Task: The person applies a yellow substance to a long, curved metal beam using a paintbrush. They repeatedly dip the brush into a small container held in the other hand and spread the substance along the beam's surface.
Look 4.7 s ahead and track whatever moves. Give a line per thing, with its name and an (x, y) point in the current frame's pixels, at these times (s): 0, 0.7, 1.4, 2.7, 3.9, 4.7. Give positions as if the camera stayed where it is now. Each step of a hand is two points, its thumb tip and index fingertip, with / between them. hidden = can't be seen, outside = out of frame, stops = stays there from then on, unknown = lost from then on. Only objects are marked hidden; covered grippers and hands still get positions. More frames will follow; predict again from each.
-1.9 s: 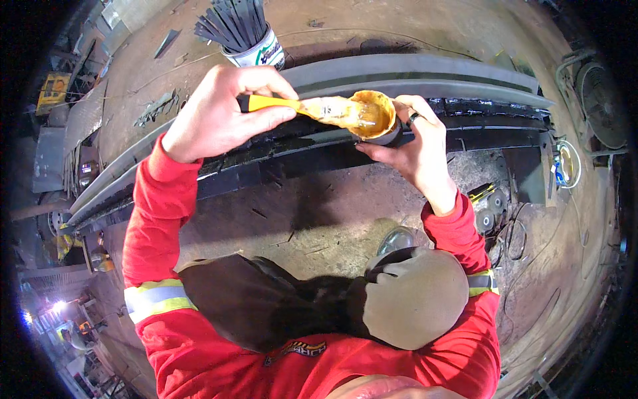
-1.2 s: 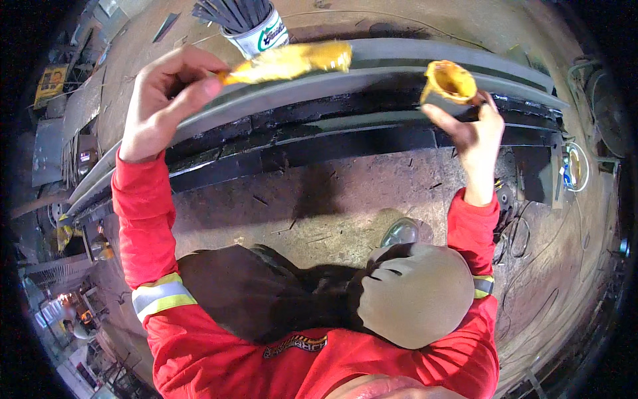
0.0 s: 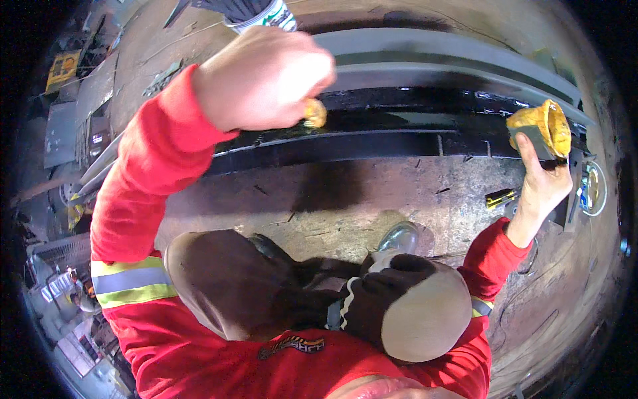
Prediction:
yellow-handled paintbrush: (313, 111) (430, 113) (332, 111) (224, 151) (174, 159) (158, 167)
small yellow-stained container: (539, 133) (542, 148) (525, 145) (496, 154) (477, 143) (475, 142)
left hand: (302, 98)/(303, 85) (403, 96)/(394, 84) (316, 91)/(315, 75) (210, 165)/(204, 156) (164, 183)/(160, 179) (147, 190)/(145, 181)
right hand: (518, 135)/(542, 121) (518, 148)/(545, 133) (497, 147)/(524, 130) (471, 161)/(502, 138) (453, 152)/(482, 126) (448, 155)/(486, 129)

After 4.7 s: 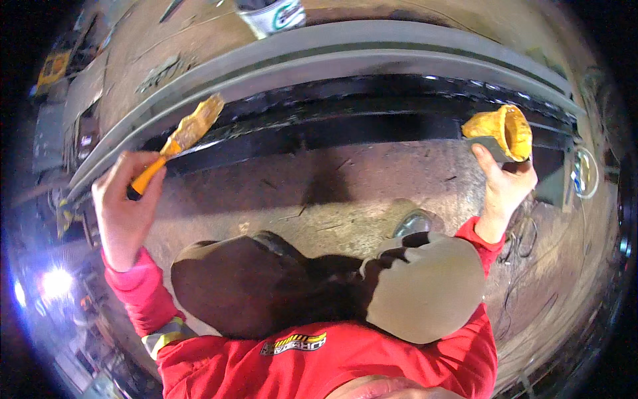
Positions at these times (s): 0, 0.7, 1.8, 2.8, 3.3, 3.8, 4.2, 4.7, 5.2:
yellow-handled paintbrush: (177, 143) (471, 92) (469, 111) (504, 58) (406, 19) (359, 77) (395, 93) (466, 96) (483, 80)
small yellow-stained container: (498, 136) (526, 172) (489, 149) (485, 137) (530, 145) (525, 168) (526, 174) stops
left hand: (161, 170)/(159, 159) (457, 79)/(448, 70) (442, 98)/(441, 83) (453, 47)/(444, 22) (345, 28)/(341, 10) (346, 71)/(345, 53) (374, 89)/(370, 79) (452, 80)/(446, 70) (463, 66)/(470, 60)
right hand: (477, 145)/(507, 125) (506, 175)/(526, 165) (470, 163)/(504, 135) (466, 157)/(497, 132) (509, 149)/(525, 142) (510, 170)/(525, 161) (512, 176)/(526, 165) (508, 177)/(526, 166) (510, 182)/(529, 171)

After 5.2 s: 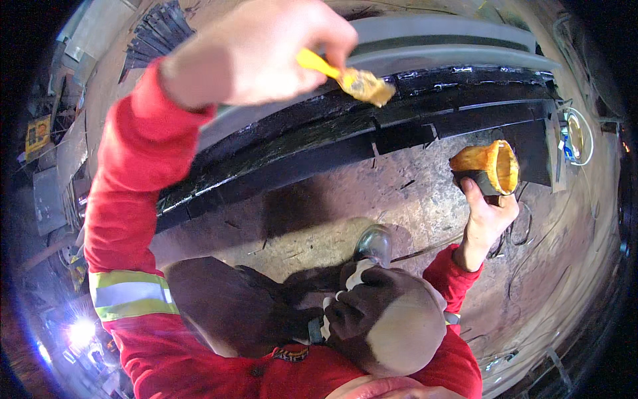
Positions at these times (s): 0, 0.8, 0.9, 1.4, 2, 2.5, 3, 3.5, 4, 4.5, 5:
yellow-handled paintbrush: (349, 79) (388, 98) (393, 104) (395, 103) (398, 101) (341, 99) (200, 159) (206, 160) (175, 176) (142, 180) (123, 138)
small yellow-stained container: (485, 169) (489, 174) (488, 174) (487, 177) (483, 175) (478, 172) (473, 172) (471, 168) (462, 162) (450, 158) (460, 153)
left hand: (313, 77)/(320, 65) (374, 81)/(360, 70) (378, 86)/(374, 74) (394, 111)/(400, 104) (375, 83)/(382, 69) (307, 104)/(300, 92) (187, 153)/(189, 134) (190, 165)/(185, 149) (164, 188)/(159, 178) (131, 198)/(126, 180) (137, 157)/(139, 153)
right hand: (460, 180)/(487, 158) (464, 183)/(490, 164) (464, 184)/(491, 165) (464, 185)/(492, 167) (459, 184)/(488, 165) (454, 185)/(481, 163) (451, 182)/(472, 163) (453, 176)/(471, 160) (442, 173)/(458, 156) (427, 171)/(456, 147) (437, 165)/(461, 146)

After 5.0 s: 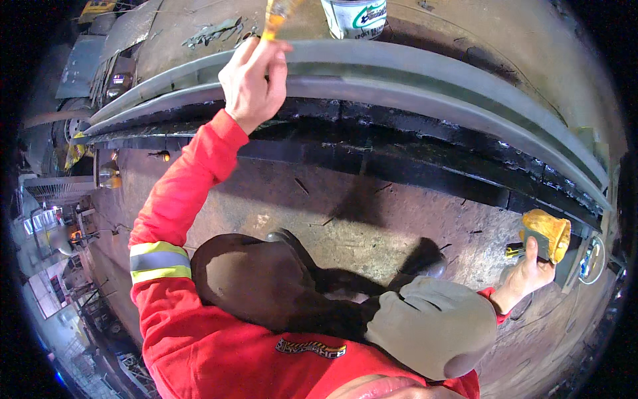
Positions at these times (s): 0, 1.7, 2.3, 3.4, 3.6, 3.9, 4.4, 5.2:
yellow-handled paintbrush: (275, 18) (286, 14) hidden (364, 224) (389, 209) (331, 186) (288, 184) (284, 151)
small yellow-stained container: (545, 236) (616, 201) hidden (401, 190) (401, 187) (374, 178) (344, 169) (365, 139)
long metal beam: (354, 90) (358, 87) (339, 72) stops
left hand: (278, 52)/(282, 50) (303, 45)/(294, 30) outside (305, 214)/(335, 199) (351, 191)/(356, 179) (293, 182)/(294, 169) (265, 184)/(260, 176) (251, 164)/(248, 152)
right hand: (531, 237)/(546, 231) (619, 215)/(619, 206) unknown

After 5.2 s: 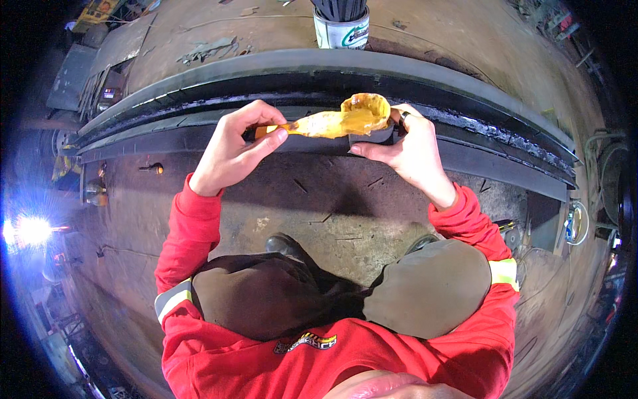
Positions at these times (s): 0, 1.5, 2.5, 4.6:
yellow-handled paintbrush: (311, 126) (189, 40) (200, 110) (170, 118)
small yellow-stained container: (370, 120) (369, 123) (403, 115) (398, 118)
left hand: (283, 136)/(279, 128) (174, 54)/(186, 52) (205, 129)/(199, 128) (169, 120)/(164, 124)
right hand: (359, 148)/(375, 115) (353, 156)/(371, 119) (387, 142)/(401, 106) (385, 143)/(398, 105)

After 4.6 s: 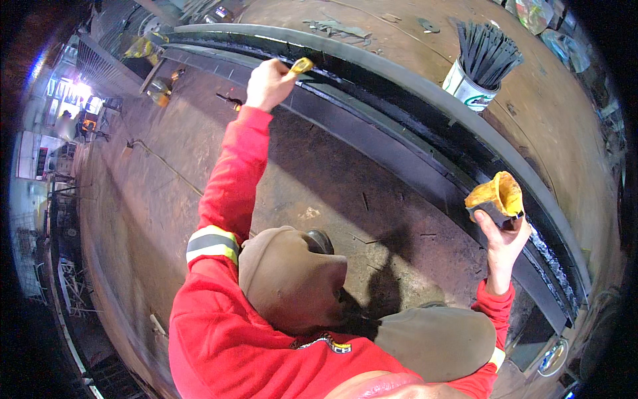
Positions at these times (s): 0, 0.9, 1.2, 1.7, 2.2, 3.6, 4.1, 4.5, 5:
yellow-handled paintbrush: (296, 70) (301, 42) (316, 55) (328, 40) (418, 70) (378, 85) (313, 78) (351, 96) (328, 84)
small yellow-stained container: (495, 200) (496, 203) (495, 203) (496, 207) (500, 208) (499, 212) (499, 213) (496, 212) (494, 212)
left hand: (294, 71)/(286, 71) (290, 49)/(286, 49) (302, 63)/(297, 64) (323, 46)/(322, 36) (401, 67)/(392, 57) (360, 90)/(356, 80) (312, 89)/(306, 86) (336, 103)/(330, 98) (314, 88)/(307, 84)
right hand: (477, 214)/(500, 190) (476, 216)/(499, 191) (475, 217)/(499, 193) (475, 221)/(499, 196) (477, 224)/(502, 198) (477, 228)/(501, 203) (476, 229)/(502, 202) (475, 227)/(500, 199) (473, 225)/(497, 199)

